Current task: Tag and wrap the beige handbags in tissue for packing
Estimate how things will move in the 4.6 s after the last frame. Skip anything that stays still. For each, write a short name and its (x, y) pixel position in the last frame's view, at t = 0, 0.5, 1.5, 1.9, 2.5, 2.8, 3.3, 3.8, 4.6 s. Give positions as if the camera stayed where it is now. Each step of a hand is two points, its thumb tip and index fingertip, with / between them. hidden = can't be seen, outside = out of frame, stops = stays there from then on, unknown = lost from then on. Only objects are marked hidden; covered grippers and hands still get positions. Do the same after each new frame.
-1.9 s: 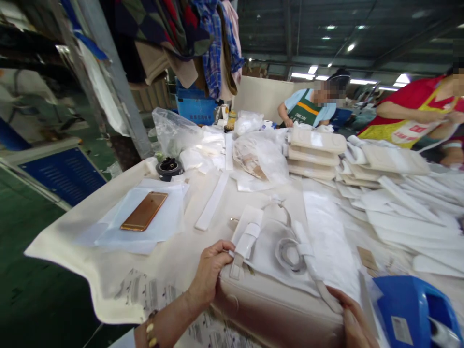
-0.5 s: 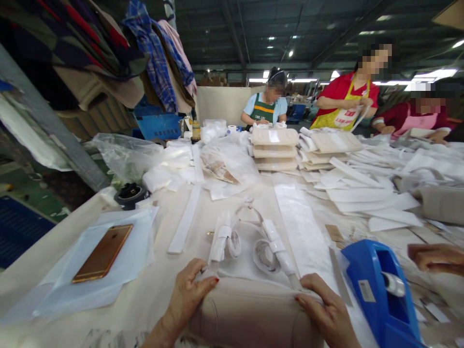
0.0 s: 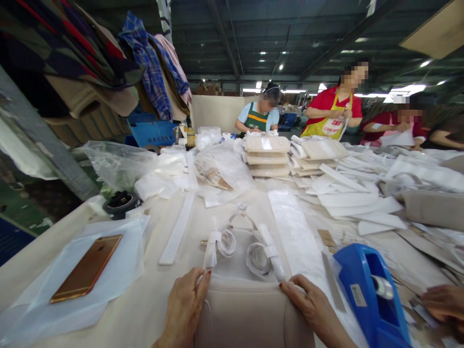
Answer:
beige handbag: (250, 309) (251, 308) (245, 303) (241, 301) (247, 316) (255, 298) (256, 289) (257, 282) (251, 284)
left hand: (205, 275)/(209, 279) (201, 278)/(210, 272) (202, 269)/(206, 271) (205, 262)/(207, 265) (218, 256)/(224, 247) (244, 227)/(246, 230) unknown
right hand: (283, 280)/(287, 293) (272, 254)/(272, 249) (273, 271)/(278, 266) (271, 267)/(278, 267) (271, 273)/(278, 273) (272, 278)/(278, 274) unknown

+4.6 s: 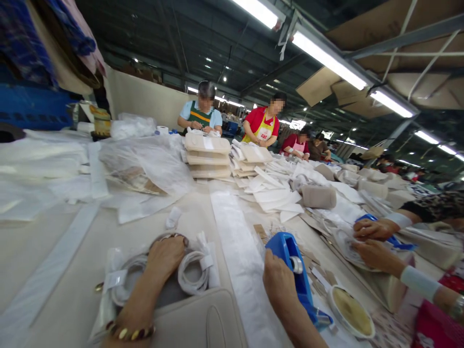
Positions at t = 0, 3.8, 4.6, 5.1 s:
beige handbag: (181, 319) (190, 343) stops
white tissue strip: (173, 218) (183, 234) (184, 236) (164, 271)
right hand: (276, 263)/(266, 255) (188, 245)/(187, 244) (181, 239)/(181, 242) (168, 281)/(166, 274)

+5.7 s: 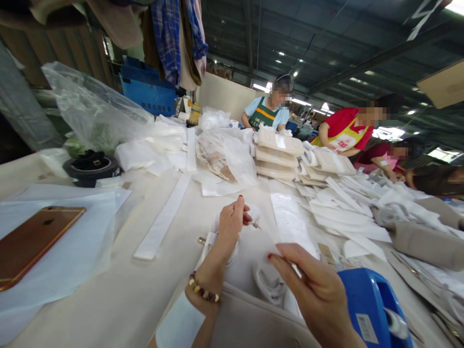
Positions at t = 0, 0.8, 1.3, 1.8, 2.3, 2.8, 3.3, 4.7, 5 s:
white tissue strip: (255, 246) (234, 343) outside outside outside outside outside outside outside
left hand: (242, 195)/(250, 211) (258, 208)/(258, 219) (226, 347)/(246, 330) outside outside outside/(262, 331) outside/(256, 335) outside/(257, 328) outside/(253, 323)
right hand: (270, 264)/(263, 264) outside outside outside outside outside outside outside outside

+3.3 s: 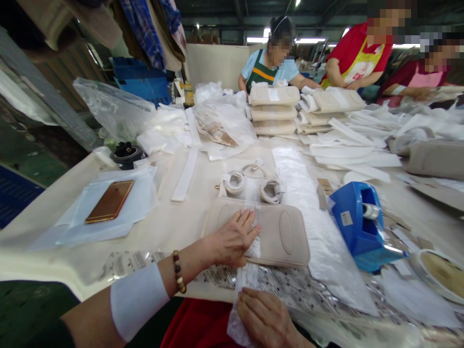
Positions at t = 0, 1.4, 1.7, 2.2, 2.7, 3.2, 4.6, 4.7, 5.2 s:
white tissue strip: (250, 256) (250, 257) (250, 258) (249, 260) (253, 230) (252, 223) (257, 221) (255, 219) (254, 219)
left hand: (243, 257)/(258, 228) (252, 249)/(257, 223) (250, 252)/(256, 223) (251, 254)/(256, 224) (247, 244)/(257, 227) (247, 244)/(250, 242) (255, 242)/(261, 236) (255, 241)/(262, 236) (250, 243)/(258, 236)
right hand: (250, 320)/(235, 306) (248, 312)/(236, 303) (251, 312)/(236, 303) (252, 323)/(235, 310) (256, 222)/(253, 229) (250, 214)/(257, 225) (388, 222)/(379, 234) (385, 222)/(380, 232) (392, 282)/(380, 283)

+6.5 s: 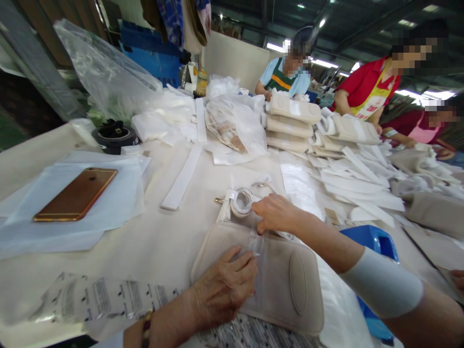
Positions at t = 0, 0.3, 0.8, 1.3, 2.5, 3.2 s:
left hand: (256, 290)/(259, 274) (258, 289)/(258, 275) (258, 294)/(265, 274) (256, 296)/(262, 276) (257, 302)/(260, 276) (257, 302)/(256, 282)
right hand: (258, 223)/(259, 214) (269, 252)/(254, 245) (342, 332)/(332, 317) (430, 303)/(416, 306) (339, 325)/outside (258, 234)/(258, 238)

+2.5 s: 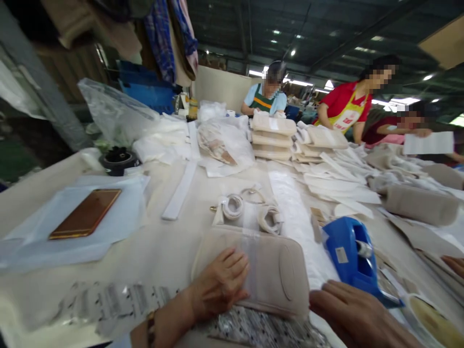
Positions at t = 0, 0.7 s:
right hand: (314, 294)/(311, 314) (248, 233)/(250, 237)

